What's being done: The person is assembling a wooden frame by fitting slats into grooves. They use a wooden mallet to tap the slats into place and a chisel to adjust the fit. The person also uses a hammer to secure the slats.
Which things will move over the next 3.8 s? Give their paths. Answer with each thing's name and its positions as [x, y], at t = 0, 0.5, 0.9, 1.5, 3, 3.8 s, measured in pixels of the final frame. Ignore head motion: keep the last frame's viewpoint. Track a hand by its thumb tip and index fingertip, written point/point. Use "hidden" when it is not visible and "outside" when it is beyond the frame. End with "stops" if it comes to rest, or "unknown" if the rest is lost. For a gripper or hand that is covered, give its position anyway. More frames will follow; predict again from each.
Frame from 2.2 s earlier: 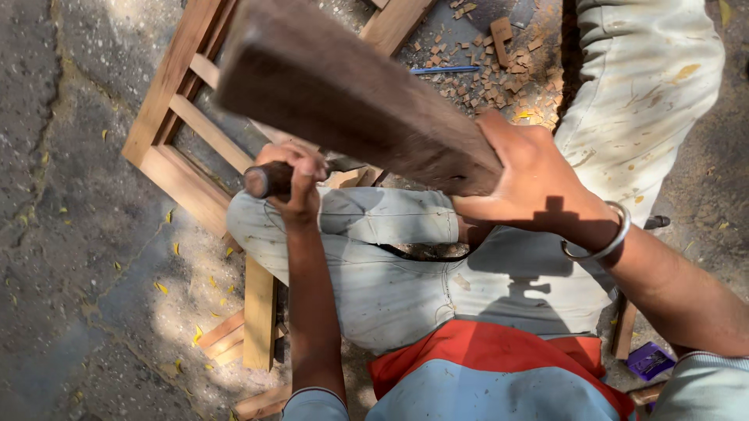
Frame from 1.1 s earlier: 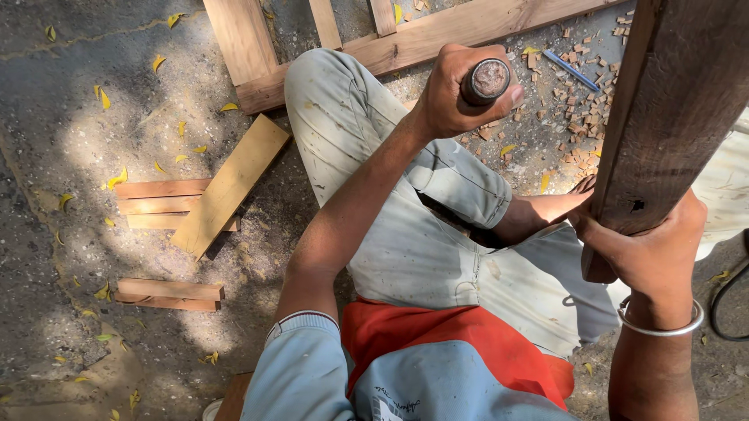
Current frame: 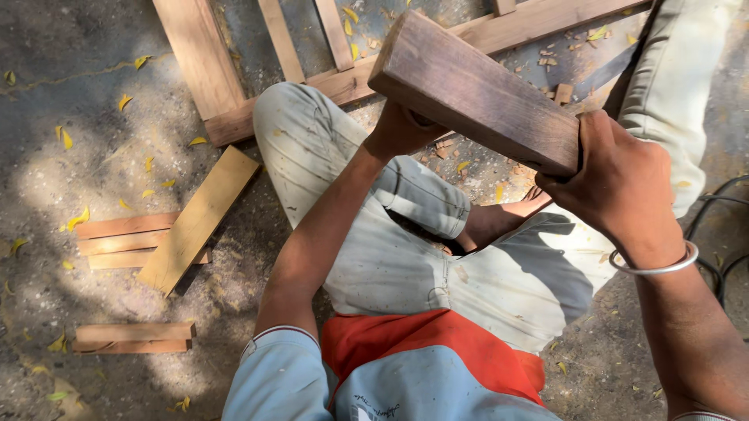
dark wooden block mallet: [497, 105] [522, 93] [530, 113] [511, 95] [633, 75] outside
wooden-handled chisel: [421, 118] [440, 119] [428, 127] hidden [500, 82] [583, 30]
left hand: [465, 119]/[448, 104] [467, 123]/[456, 107] [458, 131]/[452, 106] [449, 139]/[446, 111] [507, 71]/[491, 64] [589, 9]/[568, 19]
right hand: [544, 174]/[583, 136] [580, 179]/[633, 139] [589, 168]/[635, 139] [597, 176]/[648, 137] [669, 160]/[721, 139] [572, 127]/[589, 96]

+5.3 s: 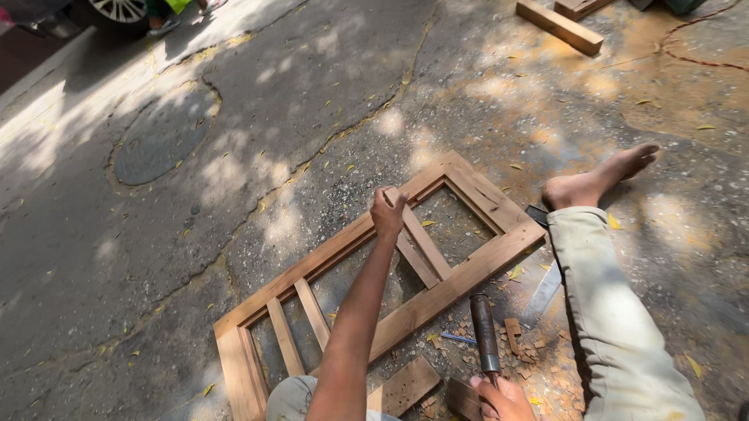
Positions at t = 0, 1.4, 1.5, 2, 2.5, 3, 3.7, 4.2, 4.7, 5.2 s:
wooden-handled chisel: [489, 357] [486, 373] [484, 374] [488, 380] [483, 381] [484, 386] [476, 381] [468, 375] stops
short wooden slat: [424, 240] [438, 232] [440, 233] [440, 235] [439, 233] [440, 233] stops
left hand: [410, 185]/[391, 181] [431, 216]/[436, 233] [431, 216]/[436, 233] [433, 220]/[439, 235] [430, 218]/[434, 230] [428, 217]/[434, 234] [423, 211]/[429, 226] [453, 235]/[442, 240] [448, 236]/[444, 240] [446, 235]/[443, 237]
right hand: [472, 379]/[479, 383] [476, 396]/[489, 413] [475, 397]/[488, 413] [479, 404]/outside [473, 405]/outside [476, 412]/outside [466, 407]/[483, 420] [458, 400]/[472, 411] [458, 404]/[469, 414] [454, 402]/[463, 410]

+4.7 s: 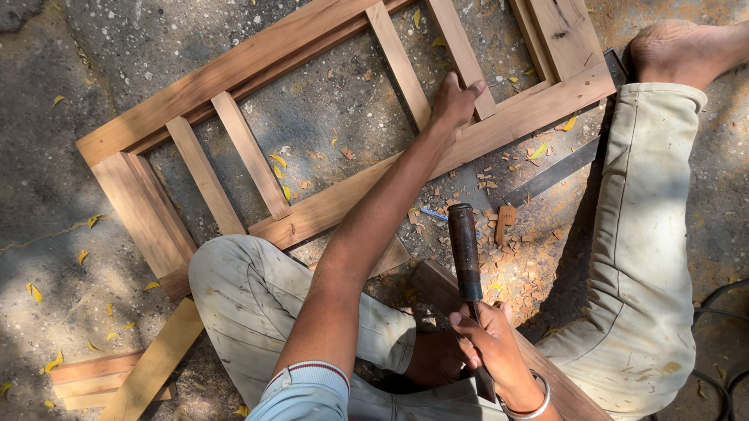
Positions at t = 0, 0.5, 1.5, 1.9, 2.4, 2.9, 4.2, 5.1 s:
wooden-handled chisel: [469, 289] [464, 287] [533, 163] [520, 164] [572, 221] [603, 227] [539, 187] [502, 166]
short wooden slat: [462, 54] [462, 54] [459, 49] [454, 38] [459, 55] stops
left hand: [486, 79]/[472, 80] [482, 76]/[471, 74] [480, 67]/[451, 60] [477, 71]/[461, 68] [413, 139]/[389, 126] [438, 130]/[429, 124] [411, 113]/[408, 113] [398, 95]/[396, 98]
right hand: [454, 317]/[465, 330] [449, 314]/[458, 324] [533, 180]/[544, 181] [527, 182]/[535, 183] [560, 241]/[559, 252] [580, 249]/[585, 258] [528, 216]/[536, 230] [494, 193]/[500, 197]

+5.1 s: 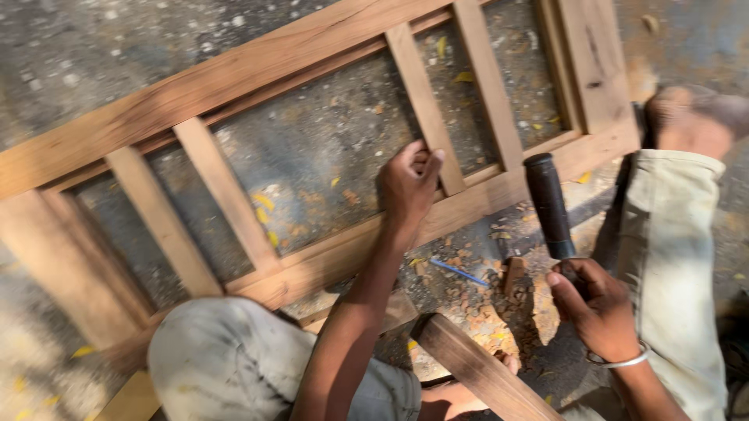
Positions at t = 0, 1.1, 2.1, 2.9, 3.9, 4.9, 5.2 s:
wooden-handled chisel: [561, 246] [594, 296] [601, 329] outside [677, 391] [664, 346] [647, 354]
short wooden slat: [164, 222] [164, 230] [149, 267] hidden [315, 346] [326, 377] [329, 387]
left hand: [443, 151]/[431, 147] [168, 266]/[139, 266] [165, 302]/[146, 294] outside outside [279, 405]/[249, 386] unknown
right hand: [552, 278]/[556, 279] [565, 312]/[573, 333] [581, 355]/[587, 359] [650, 415]/[644, 419] [641, 405]/[638, 406] [628, 381]/[633, 352] [619, 388]/[621, 366]

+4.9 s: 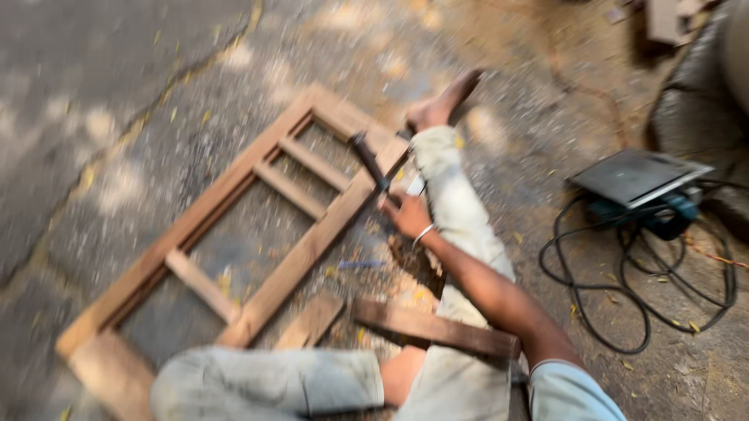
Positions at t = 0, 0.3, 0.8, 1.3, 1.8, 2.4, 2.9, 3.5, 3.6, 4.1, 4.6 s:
dark wooden block mallet: [435, 329] [435, 329] [435, 329] [400, 318] [421, 310] [426, 320] [434, 334] [419, 335] [418, 338] [425, 346] [425, 349]
wooden-handled chisel: [379, 178] [368, 183] [279, 272] [163, 303] [172, 300] [183, 308] [186, 329] [205, 323] [207, 324] [256, 344] [274, 347]
right hand: [376, 200]/[387, 194] [367, 203]/[380, 201] [307, 287]/[314, 275] [383, 299]/[384, 286] [415, 321]/[409, 295] [432, 332]/[439, 314] [440, 364]/[456, 333] [427, 371]/[443, 342] [429, 379]/[444, 345] [422, 393]/[431, 378] [423, 396]/[432, 381]

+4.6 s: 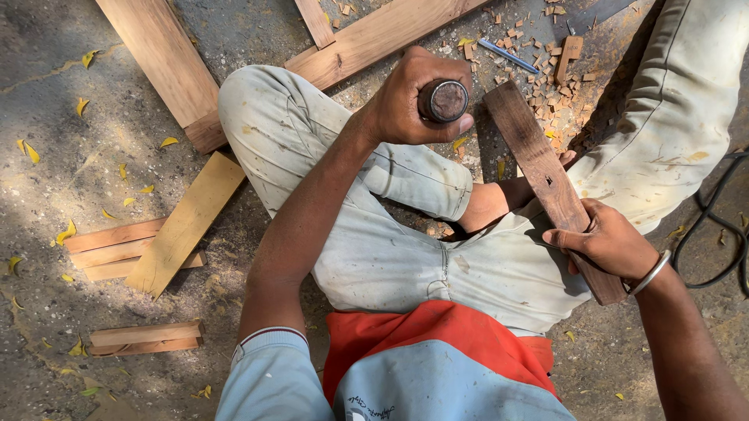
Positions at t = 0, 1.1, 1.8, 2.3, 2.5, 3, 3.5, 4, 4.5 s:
dark wooden block mallet: [552, 191] [550, 186] [523, 85] [552, 114] [611, 90] [625, 117] [611, 127] [609, 134] [626, 166]
wooden-handled chisel: [442, 102] [437, 88] [426, 100] [417, 100] [412, 100] [444, 104] [451, 110] [450, 101] [449, 99]
left hand: [469, 122]/[450, 109] [467, 112]/[451, 98] [460, 118]/[442, 86] [449, 118]/[441, 93] [450, 119]/[430, 110] [471, 127]/[450, 112] [476, 131]/[461, 115] [474, 125]/[464, 104] [473, 123]/[453, 109]
right hand: [547, 237]/[556, 227] [548, 237]/[557, 224] [537, 189]/[566, 142] [589, 173]/[655, 88] [580, 199]/[633, 146] [546, 212]/[569, 183] [536, 214]/[561, 192] [536, 217]/[561, 195] [563, 208]/[599, 161]

